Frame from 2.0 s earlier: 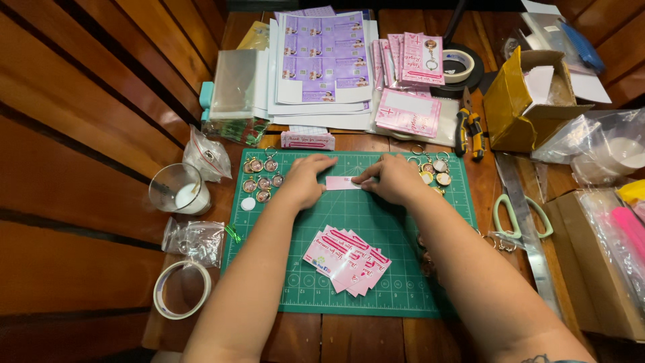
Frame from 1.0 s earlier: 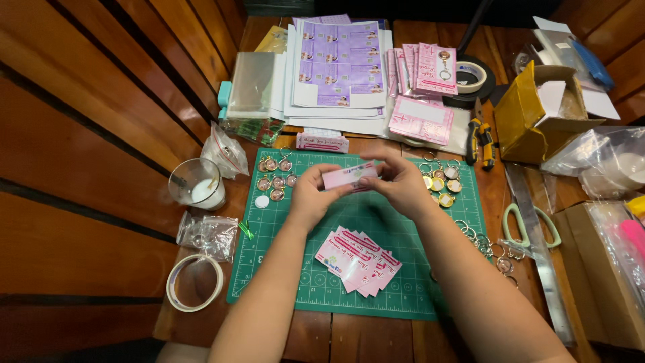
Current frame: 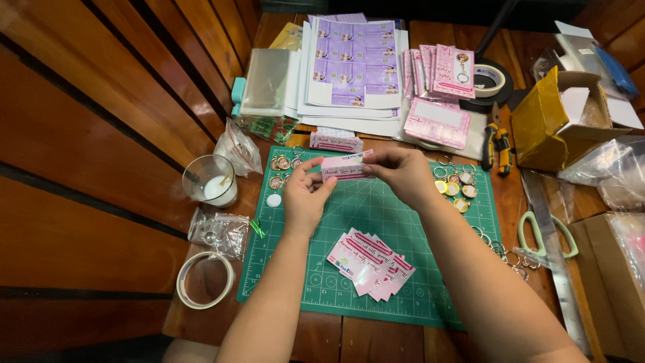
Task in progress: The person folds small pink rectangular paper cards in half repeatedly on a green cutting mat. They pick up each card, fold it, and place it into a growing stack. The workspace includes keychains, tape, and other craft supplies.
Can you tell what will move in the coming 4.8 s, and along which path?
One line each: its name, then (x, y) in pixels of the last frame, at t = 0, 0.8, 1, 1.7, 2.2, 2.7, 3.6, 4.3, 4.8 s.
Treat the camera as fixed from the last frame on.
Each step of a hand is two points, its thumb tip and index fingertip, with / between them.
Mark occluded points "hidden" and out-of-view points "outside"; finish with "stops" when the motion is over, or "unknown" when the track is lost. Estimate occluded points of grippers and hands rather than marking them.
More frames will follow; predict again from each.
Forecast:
pink thank-you card: (346, 167) (350, 159) (341, 132) (337, 138) stops
pink thank-you card: (355, 258) (355, 258) (355, 258) (355, 258) (353, 256) (375, 213) (379, 176) (379, 181) (377, 186)
left hand: (336, 180)/(321, 157) (324, 177)/(315, 163) (320, 180)/(314, 170) (323, 183)/(320, 174) (325, 186)/(323, 178) (331, 175)/(331, 172) (383, 191)/(372, 166) (387, 191)/(379, 181) (384, 188)/(372, 174)
right hand: (359, 170)/(361, 158) (365, 162)/(369, 150) (356, 135)/(359, 125) (348, 157)/(350, 137) (359, 285)/(365, 242) (377, 213)/(378, 206) (388, 193)/(394, 171) (394, 193)/(396, 186) (392, 187)/(396, 178)

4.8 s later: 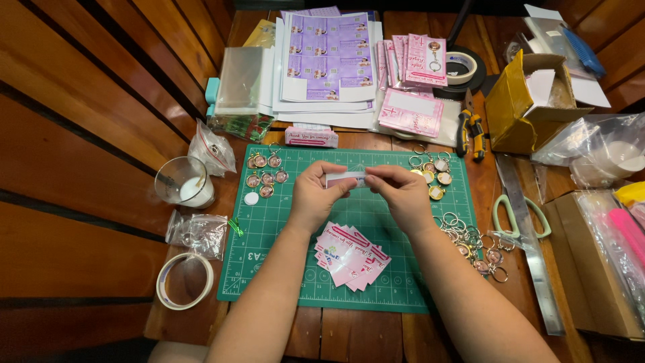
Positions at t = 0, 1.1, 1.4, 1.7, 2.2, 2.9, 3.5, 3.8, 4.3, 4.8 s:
left hand: (356, 181)/(345, 168) (352, 175)/(349, 171) (350, 174)/(346, 168) (344, 178)/(342, 171) (342, 182)/(340, 179) (344, 184)/(347, 181) (343, 184)/(348, 180) (350, 184)/(348, 180) (345, 188)/(345, 180) (326, 193)/(331, 172)
right hand: (365, 179)/(368, 170) (363, 182)/(370, 159) (367, 180)/(370, 168) (366, 178)/(367, 169) (362, 180)/(360, 174) (350, 185)/(354, 178) (369, 188)/(358, 180) (365, 186)/(359, 180) stops

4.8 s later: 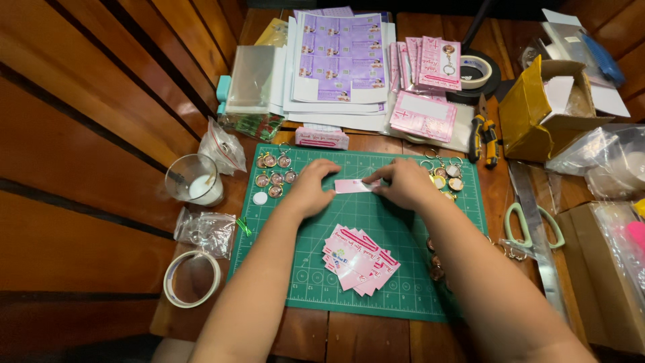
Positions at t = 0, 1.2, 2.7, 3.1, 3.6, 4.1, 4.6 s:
pink thank-you card: (356, 186) (351, 173) (322, 135) stops
pink thank-you card: (352, 254) (352, 254) (346, 247) (358, 249) (361, 182) stops
left hand: (335, 194)/(341, 172) (338, 183)/(331, 169) (328, 181)/(324, 169) (325, 175)/(324, 167) (363, 202)/(358, 170) (368, 199)/(362, 180) (362, 185)/(355, 156)
right hand: (373, 189)/(368, 182) (370, 178)/(374, 165) (348, 254)/(331, 221) (359, 229)/(358, 224) (388, 181)/(388, 172) (369, 199)/(372, 180) (370, 186)/(375, 172)

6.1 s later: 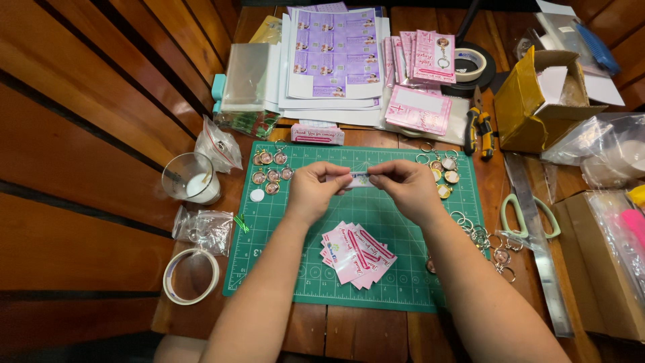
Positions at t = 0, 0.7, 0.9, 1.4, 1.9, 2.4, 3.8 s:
left hand: (351, 176)/(348, 169) (342, 178)/(343, 172) (340, 179)/(340, 174) (343, 179)/(348, 178) (343, 179)/(349, 179) (343, 178)/(349, 177) (338, 188)/(337, 177)
right hand: (371, 178)/(371, 168) (364, 177)/(362, 171) (364, 179)/(362, 174) (352, 180)/(357, 176) (362, 187)/(359, 175) (372, 185)/(360, 177) (364, 194)/(359, 173)

